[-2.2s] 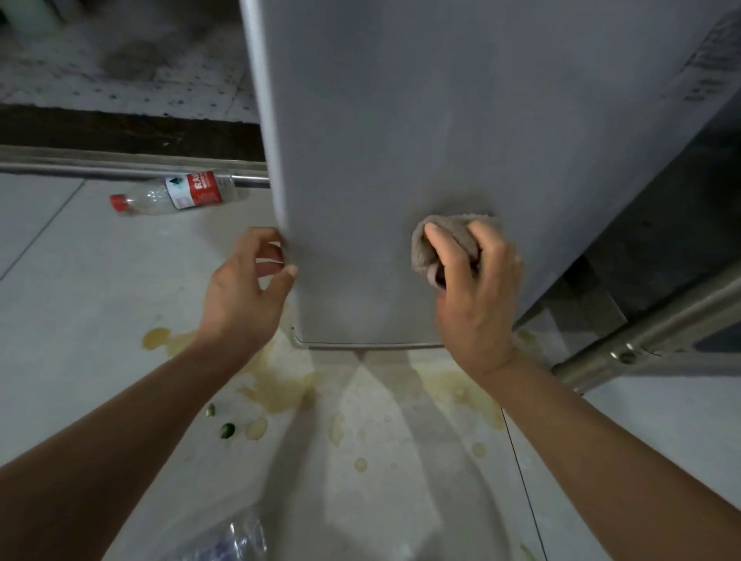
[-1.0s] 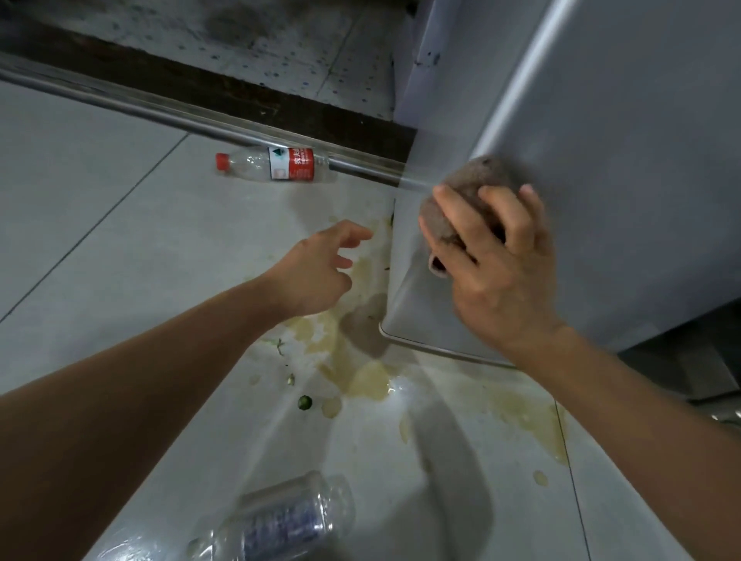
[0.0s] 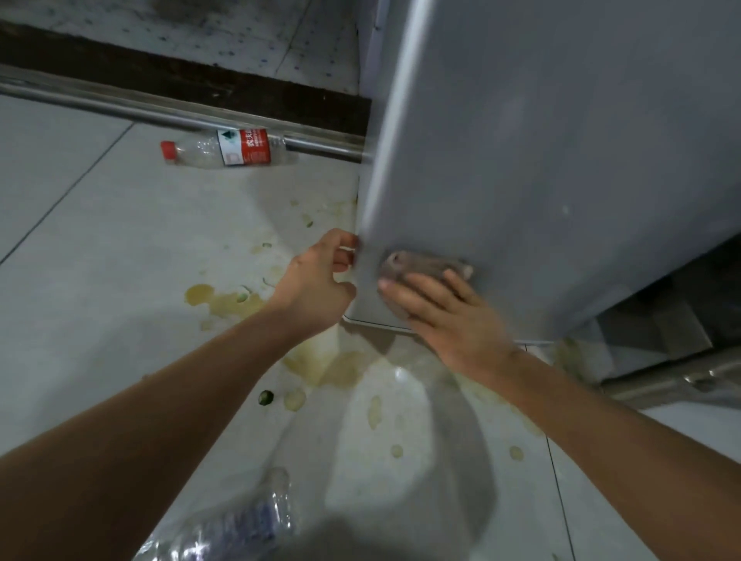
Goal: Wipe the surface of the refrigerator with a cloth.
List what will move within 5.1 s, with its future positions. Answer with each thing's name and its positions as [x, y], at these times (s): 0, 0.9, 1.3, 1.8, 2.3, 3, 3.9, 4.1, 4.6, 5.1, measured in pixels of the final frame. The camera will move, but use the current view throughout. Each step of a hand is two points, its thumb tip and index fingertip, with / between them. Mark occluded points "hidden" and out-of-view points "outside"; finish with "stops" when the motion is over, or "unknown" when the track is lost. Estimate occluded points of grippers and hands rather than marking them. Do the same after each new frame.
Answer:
brown-grey cleaning cloth: [419, 271] [479, 303] [509, 307] [576, 295] [637, 285] [620, 301] [543, 335] [562, 340] [515, 342] [434, 336]
left hand: [344, 285]/[360, 246] [371, 260]/[355, 250] [366, 261]/[353, 254] [366, 261]/[353, 253] [367, 262]/[353, 253] [367, 263]/[354, 255] [366, 264]/[351, 255] [366, 265]/[352, 256] [359, 269]/[349, 252] [349, 280]/[347, 277]
right hand: [421, 303]/[394, 289] [504, 345]/[466, 325] [522, 345]/[489, 320] [551, 319]/[550, 293] [630, 314]/[626, 281] [596, 316]/[626, 295] [536, 348]/[541, 330] [557, 340]/[580, 333] [512, 339]/[523, 334] [445, 332]/[449, 331]

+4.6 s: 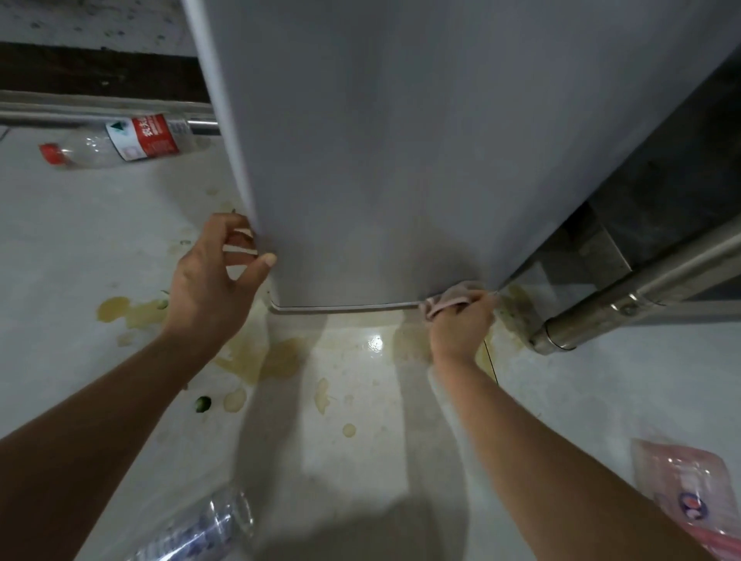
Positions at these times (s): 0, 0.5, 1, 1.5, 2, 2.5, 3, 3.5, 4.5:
brown-grey cleaning cloth: [454, 300] [374, 308] [253, 319] [230, 210] [268, 301] [415, 299] [503, 291] [496, 288] [638, 133]
left hand: [267, 253]/[252, 235] [263, 266]/[259, 263] [192, 269]/[217, 223] [147, 271]/[174, 241] [175, 289]/[197, 265] [257, 269]/[247, 218] [282, 255]/[253, 240] [471, 268]/[477, 257] [577, 122]/[634, 101]
right hand: [452, 297]/[460, 290] [384, 302]/[387, 300] [271, 313]/[274, 304] [225, 221]/[224, 203] [285, 325]/[259, 307] [439, 324]/[410, 306] [505, 330]/[490, 298] [483, 295]/[492, 274] [627, 122]/[646, 81]

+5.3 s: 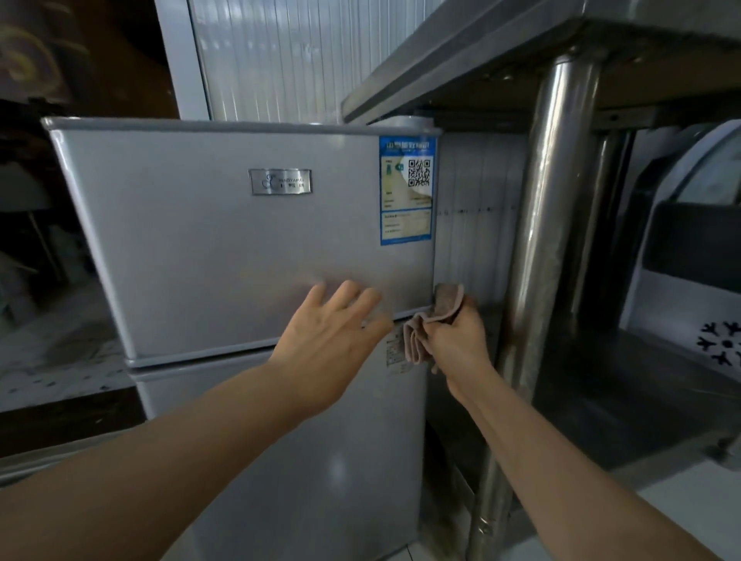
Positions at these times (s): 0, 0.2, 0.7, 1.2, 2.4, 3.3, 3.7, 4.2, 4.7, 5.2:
brown-grey cleaning cloth: [430, 324] [433, 260] [430, 150] [428, 268] [391, 338] outside outside outside [45, 17] [135, 137]
left hand: [350, 344]/[392, 311] [344, 287]/[386, 231] [344, 200]/[362, 117] [340, 211]/[361, 136] [241, 298]/[284, 252] outside outside outside outside/[28, 24] [128, 145]/[178, 128]
right hand: [423, 311]/[436, 296] [416, 256]/[452, 223] [425, 121]/[425, 132] [423, 246]/[419, 247] [392, 320]/[412, 317] outside outside outside [20, 8]/[65, 26] [86, 141]/[156, 123]

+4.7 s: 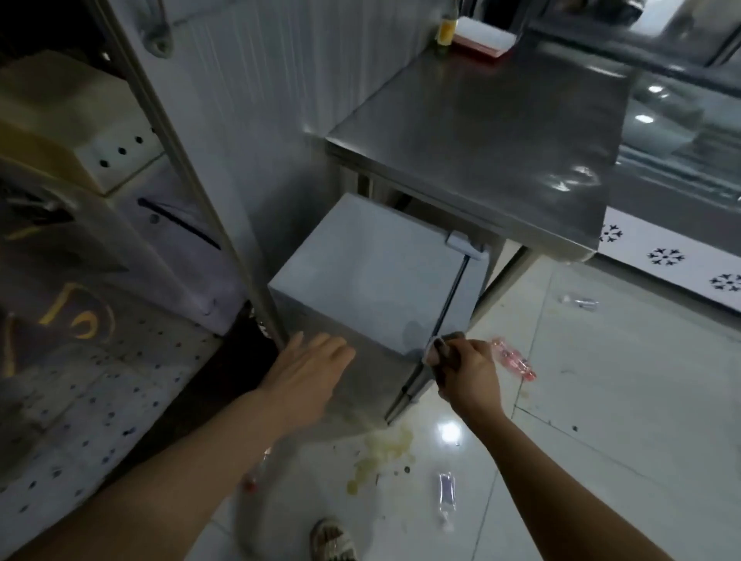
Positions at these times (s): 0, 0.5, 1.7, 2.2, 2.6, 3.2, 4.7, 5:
brown-grey cleaning cloth: [441, 355] [415, 346] [318, 297] [288, 286] [305, 314] [336, 337] [406, 377] [391, 379]
left hand: [328, 380]/[353, 344] [327, 330]/[351, 300] [263, 298]/[269, 263] [249, 302]/[245, 277] [270, 305]/[274, 282] [287, 304]/[288, 284] [324, 315]/[322, 297] [325, 315]/[323, 297]
right hand: [439, 361]/[443, 350] [421, 368]/[425, 336] [311, 303]/[313, 285] [272, 299]/[264, 285] [297, 332]/[283, 320] [333, 354]/[327, 341] [398, 380]/[398, 369] [394, 382]/[380, 370]

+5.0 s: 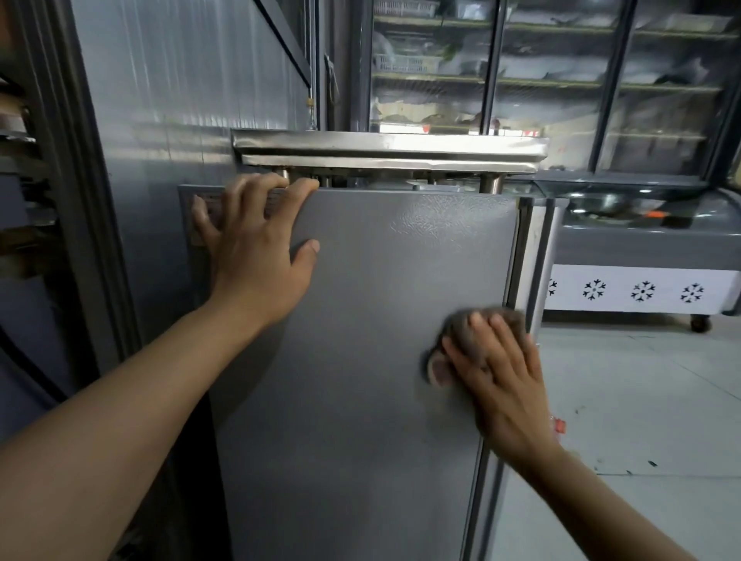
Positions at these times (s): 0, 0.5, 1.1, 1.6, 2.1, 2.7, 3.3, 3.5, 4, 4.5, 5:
brown-grey cleaning cloth: [472, 341] [387, 391] [317, 393] [271, 390] [243, 365] [297, 319] [388, 311] [395, 414] [449, 415] [476, 347] [437, 420]
left hand: [311, 238]/[305, 179] [309, 249]/[304, 171] [245, 329]/[245, 247] [170, 361]/[178, 292] [156, 394]/[147, 333] [223, 427]/[221, 351] [308, 435]/[302, 357] [306, 439]/[300, 357] [303, 439]/[298, 357] [309, 467]/[342, 410] [312, 464]/[342, 411]
right hand: [474, 364]/[448, 321] [395, 421]/[360, 395] [322, 428]/[282, 407] [278, 426]/[233, 401] [226, 411]/[207, 396] [301, 347]/[276, 314] [404, 336]/[375, 305] [396, 445]/[371, 429] [434, 433]/[437, 405] [476, 372]/[468, 344] [441, 441]/[420, 417]

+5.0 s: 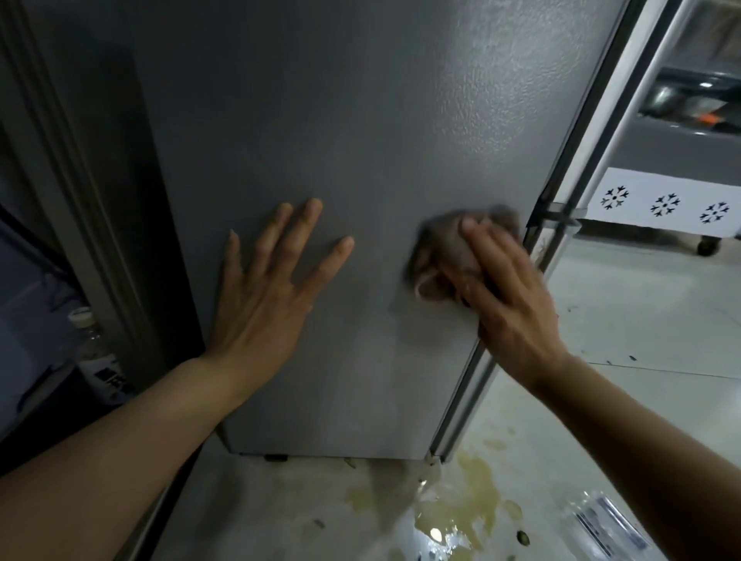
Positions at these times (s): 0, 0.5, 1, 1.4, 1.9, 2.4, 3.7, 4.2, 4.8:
brown-grey cleaning cloth: [457, 252] [375, 327] [316, 330] [267, 328] [242, 303] [229, 297] [393, 344] [457, 322] [461, 338]
left hand: [301, 296]/[340, 229] [241, 316]/[270, 247] [211, 322]/[228, 248] [152, 346]/[194, 267] [136, 362]/[152, 283] [142, 365]/[144, 292] [266, 371]/[302, 313] [308, 368]/[357, 319] [323, 381]/[376, 343]
right hand: [458, 277]/[437, 246] [379, 350]/[348, 340] [324, 359]/[292, 349] [272, 358]/[244, 345] [246, 340]/[214, 321] [228, 335]/[195, 318] [388, 371]/[374, 357] [458, 337]/[456, 334] [462, 351]/[457, 342]

